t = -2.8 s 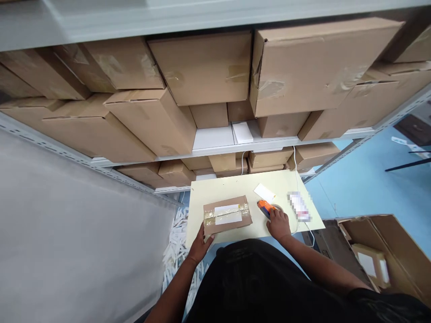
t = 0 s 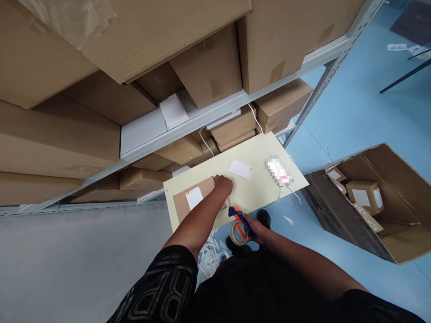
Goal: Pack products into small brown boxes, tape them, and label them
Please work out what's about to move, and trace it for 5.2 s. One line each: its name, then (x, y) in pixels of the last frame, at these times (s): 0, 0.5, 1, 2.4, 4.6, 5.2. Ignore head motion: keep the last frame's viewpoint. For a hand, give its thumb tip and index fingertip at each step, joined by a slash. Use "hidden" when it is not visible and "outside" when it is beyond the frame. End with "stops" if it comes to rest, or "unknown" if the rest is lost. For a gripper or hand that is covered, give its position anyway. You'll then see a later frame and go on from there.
small brown cardboard box: (195, 199) (190, 204) (194, 208) (190, 205) (191, 198) (186, 203)
orange and blue tape dispenser: (240, 226) (232, 226) (226, 229) (219, 193) (226, 222) (228, 210)
left hand: (232, 190)/(231, 188) (222, 193)/(222, 181) (182, 202)/(175, 195) (202, 221)/(192, 202) (211, 229)/(202, 206) (204, 218)/(199, 201)
right hand: (242, 212)/(240, 223) (237, 213)/(232, 223) (231, 215)/(227, 225) (222, 182)/(222, 189) (230, 209)/(228, 215) (231, 199)/(231, 207)

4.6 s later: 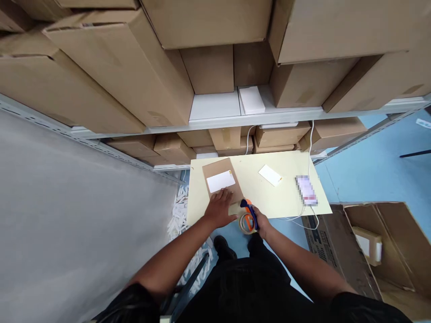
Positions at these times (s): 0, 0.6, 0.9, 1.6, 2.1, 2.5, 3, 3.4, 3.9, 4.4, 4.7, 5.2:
small brown cardboard box: (222, 182) (214, 185) (217, 186) (216, 186) (217, 186) (216, 188) (216, 188) (216, 188) (216, 188) (216, 188) (220, 189) (222, 188)
orange and blue tape dispenser: (248, 217) (254, 207) (257, 211) (267, 227) (270, 205) (273, 183) (251, 156) (257, 188) (243, 138) (205, 107) (210, 102) (210, 102)
left hand: (236, 217)/(233, 193) (231, 205)/(231, 187) (235, 203)/(234, 186) (233, 204)/(234, 187) (225, 208)/(223, 192) (208, 214)/(207, 201) (201, 212)/(202, 195) (200, 211)/(202, 194) (202, 210)/(202, 192) (203, 212)/(202, 195) (200, 207)/(194, 193) (198, 198)/(202, 194)
right hand: (252, 206)/(247, 212) (257, 198)/(253, 206) unknown

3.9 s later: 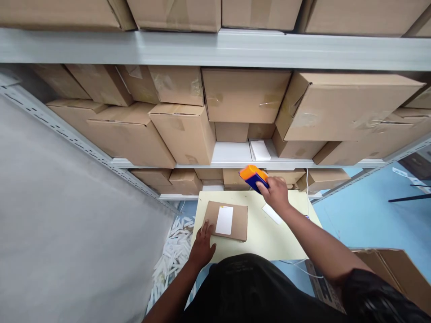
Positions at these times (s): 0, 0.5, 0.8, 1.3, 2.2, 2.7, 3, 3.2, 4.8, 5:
small brown cardboard box: (225, 221) (225, 221) (228, 222) (230, 221) (234, 213) stops
orange and blue tape dispenser: (255, 179) (226, 151) (230, 149) stops
white adhesive label with yellow mark: (272, 214) (272, 214) (272, 214) (272, 214) (272, 214) (271, 208) (267, 210) (268, 209) (257, 200) (258, 198)
left hand: (212, 244)/(213, 224) (212, 246)/(213, 227) (210, 240)/(204, 224) (210, 231)/(212, 227) (229, 225)/(232, 222) (284, 220)/(280, 217) (281, 216)/(279, 215) (282, 218)/(280, 214) (256, 193)/(252, 194) (263, 191)/(256, 192)
right hand: (256, 183)/(263, 187) (224, 154)/(233, 153) (240, 170)/(243, 164) (256, 228)/(250, 237) (270, 238)/(266, 246) (291, 242)/(291, 249) (302, 241)/(299, 246) (300, 237)/(298, 242) (271, 211)/(270, 201) (270, 211)/(270, 201)

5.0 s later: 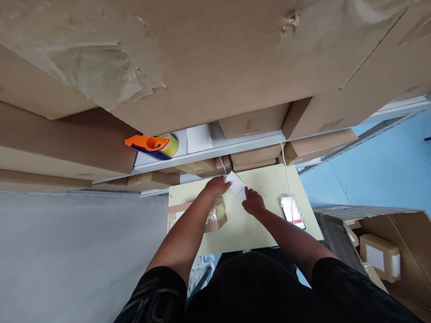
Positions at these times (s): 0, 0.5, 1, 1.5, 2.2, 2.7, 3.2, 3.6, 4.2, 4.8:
white adhesive label with yellow mark: (235, 183) (236, 188) (215, 200) (183, 245) (105, 310) (123, 283) (121, 281) (141, 271) (161, 258) (150, 268)
left hand: (229, 182)/(224, 182) (226, 177)/(224, 179) (206, 199)/(208, 204) (137, 272)/(149, 266) outside (86, 317)/(92, 317) (119, 292)/(124, 294) (132, 279)/(136, 279) (111, 279)/(119, 273) (158, 282)/(157, 277)
right hand: (245, 200)/(246, 186) (244, 200)/(246, 185) (224, 212)/(229, 189) (166, 266)/(176, 249) (113, 312)/(123, 300) (129, 290)/(145, 272) (121, 291)/(125, 292) (148, 258)/(149, 261) (161, 250)/(167, 250) (147, 270)/(157, 268)

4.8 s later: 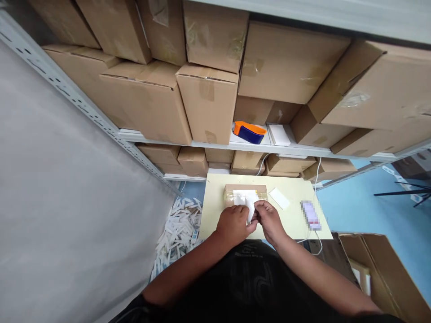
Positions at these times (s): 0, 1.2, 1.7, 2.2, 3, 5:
small brown cardboard box: (245, 197) (246, 195) (246, 197) (265, 197) (395, 247) hidden
white adhesive label with yellow mark: (250, 207) (246, 194) (246, 196) (265, 196) (391, 244) hidden
left hand: (252, 220)/(248, 218) (236, 194)/(232, 195) (237, 200)/(233, 198) (248, 195)/(246, 187) (377, 235)/(360, 218) (364, 272)/(350, 263)
right hand: (255, 204)/(255, 207) (256, 194)/(260, 193) (270, 192)/(265, 195) (298, 201)/(290, 199) unknown

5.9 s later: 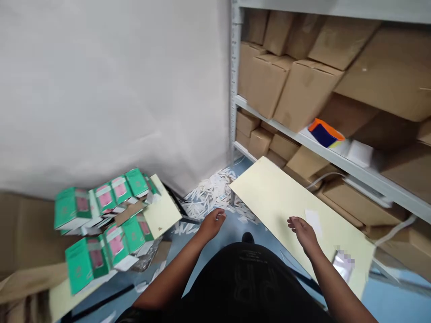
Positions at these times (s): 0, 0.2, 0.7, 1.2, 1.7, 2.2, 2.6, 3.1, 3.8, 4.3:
green and pink product box: (72, 207) (72, 207) (72, 207) (72, 207) (72, 213) (72, 211) (89, 216) (160, 210) (259, 201) (277, 200)
left hand: (226, 214)/(227, 213) (220, 212)/(219, 211) (162, 259)/(162, 254) (77, 270)/(76, 263) (73, 228)/(47, 230) (64, 217)/(50, 222) (54, 233)/(71, 223) (108, 230)/(119, 215) (255, 210)/(262, 188) (272, 199)/(287, 193)
right hand: (292, 217)/(289, 219) (274, 196)/(271, 199) (214, 205)/(216, 208) (165, 228)/(173, 229) (159, 213)/(167, 215) (163, 195)/(169, 199) (119, 187)/(125, 191) (164, 200)/(164, 199) (265, 213)/(266, 206) (276, 206)/(282, 195)

